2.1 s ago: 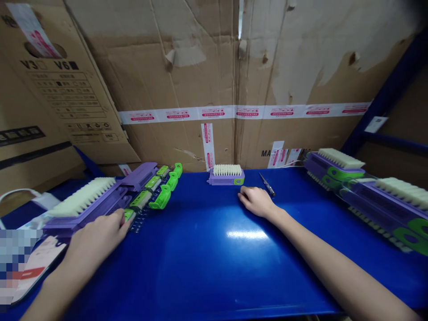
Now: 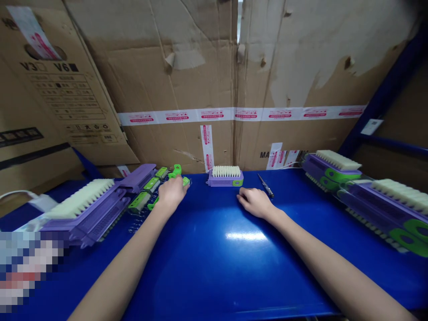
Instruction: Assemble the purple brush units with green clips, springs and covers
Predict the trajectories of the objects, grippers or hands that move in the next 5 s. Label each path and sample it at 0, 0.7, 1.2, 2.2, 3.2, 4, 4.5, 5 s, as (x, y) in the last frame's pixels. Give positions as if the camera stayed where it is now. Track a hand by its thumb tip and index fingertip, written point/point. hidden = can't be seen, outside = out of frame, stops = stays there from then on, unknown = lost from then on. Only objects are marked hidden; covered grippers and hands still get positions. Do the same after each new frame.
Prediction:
flat green slotted clip: (186, 182) (191, 172) (211, 181) (212, 193) stops
white sponge block with green end: hidden hidden (181, 185) (181, 185) (193, 184) (185, 184) (188, 179) hidden
clear plastic cover: hidden hidden (181, 186) (181, 186) hidden (190, 181) hidden hidden
left hand: (186, 184)/(179, 183) (190, 175)/(186, 176) (210, 183)/(206, 187) (216, 195)/(211, 193) (195, 184)/(193, 177) (189, 172)/(190, 176) (194, 180)/(188, 177) (193, 182)/(185, 180)

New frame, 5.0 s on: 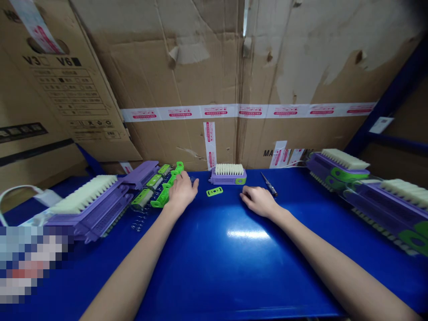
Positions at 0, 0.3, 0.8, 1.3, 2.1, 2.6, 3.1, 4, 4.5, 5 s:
purple brush with white bristles: (228, 175) (228, 175) (228, 175) (228, 175) (228, 175) (231, 176) (233, 177) (236, 181) (239, 180) (240, 183)
white sponge block with green end: hidden hidden hidden hidden (193, 174) (201, 181) (215, 195) (213, 187) (215, 189) (217, 192)
clear plastic cover: hidden hidden (197, 181) (196, 180) (191, 187) stops
left hand: (195, 179)/(188, 177) (194, 177)/(190, 177) (193, 176)/(192, 178) (193, 173)/(191, 172) (189, 163)/(192, 167) (197, 169)/(203, 170) (224, 179)/(215, 176) (222, 186)/(221, 185) (225, 191)/(224, 180) (226, 191)/(222, 184)
right hand: (242, 194)/(245, 199) (242, 194)/(245, 199) (242, 194)/(245, 199) (242, 194)/(245, 198) (243, 192)/(239, 178) (246, 187)/(243, 177) (244, 188)/(249, 169) (246, 191)/(248, 170) (249, 193)/(252, 166) (247, 193)/(248, 167)

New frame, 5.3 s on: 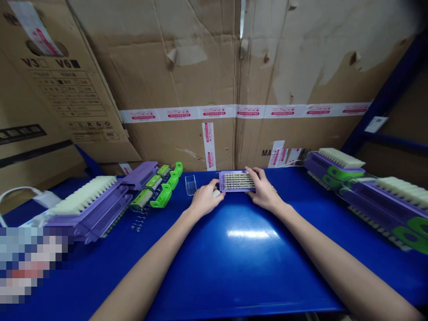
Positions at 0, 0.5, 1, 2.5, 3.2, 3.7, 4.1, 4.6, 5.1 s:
white sponge block with green end: (217, 193) (215, 191) (214, 193) (211, 184) (212, 184) stops
left hand: (224, 193)/(223, 183) (223, 193)/(223, 190) (221, 195)/(220, 193) (215, 180)/(210, 176) (217, 185)/(210, 178) (218, 189)/(211, 181) (219, 190)/(212, 182) (219, 193)/(213, 183) (217, 189)/(215, 181)
right hand: (248, 191)/(245, 167) (241, 187)/(248, 166) (241, 193)/(240, 171) (249, 181)/(246, 171) stops

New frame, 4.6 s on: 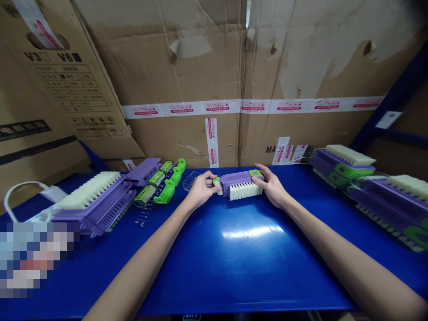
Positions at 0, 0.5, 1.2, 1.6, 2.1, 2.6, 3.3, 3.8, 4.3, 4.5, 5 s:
left hand: (223, 189)/(216, 180) (221, 186)/(218, 178) (220, 176)/(218, 176) (213, 168)/(222, 175) (217, 171)/(224, 178) (214, 169)/(225, 176) (215, 168)/(225, 176) (197, 160)/(200, 180) (209, 180)/(208, 179) (211, 185)/(212, 183) (212, 185)/(214, 188)

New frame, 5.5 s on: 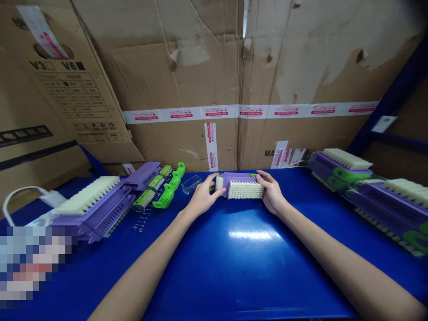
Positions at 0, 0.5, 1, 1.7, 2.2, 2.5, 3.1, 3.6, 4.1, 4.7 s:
purple brush with white bristles: (243, 185) (247, 186) (235, 180) (236, 178) (236, 178) (236, 178) (237, 183) stops
white sponge block with green end: (219, 184) (223, 185) (218, 183) (219, 185) (220, 186) (220, 186) (211, 186) (206, 183) hidden hidden
small dark screwdriver: hidden hidden (266, 179) (239, 189) (233, 190) (232, 191) (241, 188) (252, 178) (273, 177) (270, 180)
left hand: (225, 190)/(221, 175) (228, 186)/(226, 184) (224, 187)/(217, 182) (224, 188)/(221, 180) (225, 188)/(222, 184) (225, 189)/(220, 186) (216, 188)/(212, 184) (211, 184)/(206, 178) (210, 190)/(207, 188) (212, 187)/(208, 186)
right hand: (256, 175)/(257, 170) (265, 169)/(263, 168) (268, 182)/(270, 176) (243, 192)/(234, 189) (239, 198)/(233, 197) (240, 201)/(234, 199) (244, 194)/(237, 189) (255, 182)/(253, 169) (275, 181)/(276, 171) (270, 181)/(271, 174)

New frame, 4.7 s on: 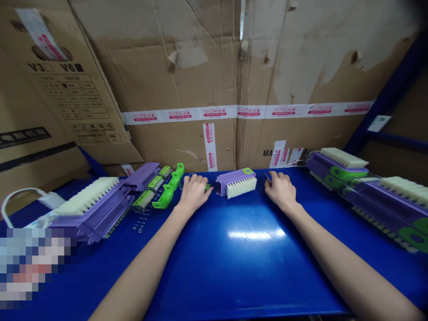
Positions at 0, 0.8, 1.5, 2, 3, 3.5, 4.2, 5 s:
purple brush with white bristles: (237, 183) (238, 176) (242, 175) stops
flat green slotted clip: (208, 187) (210, 186) (240, 186) (238, 194) stops
metal coil spring: hidden hidden hidden hidden (140, 212) (124, 200) (121, 198) (117, 195)
left hand: (211, 187)/(207, 186) (208, 189)/(208, 192) (236, 197)/(231, 197) (160, 191)/(153, 194) (141, 211)/(140, 209) (133, 196)/(126, 198) (136, 199)/(143, 197) (135, 189)/(126, 193)
right hand: (268, 181)/(269, 174) (239, 191)/(239, 171) (241, 188)/(239, 171) (240, 193)/(236, 175) (240, 195)/(233, 179) stops

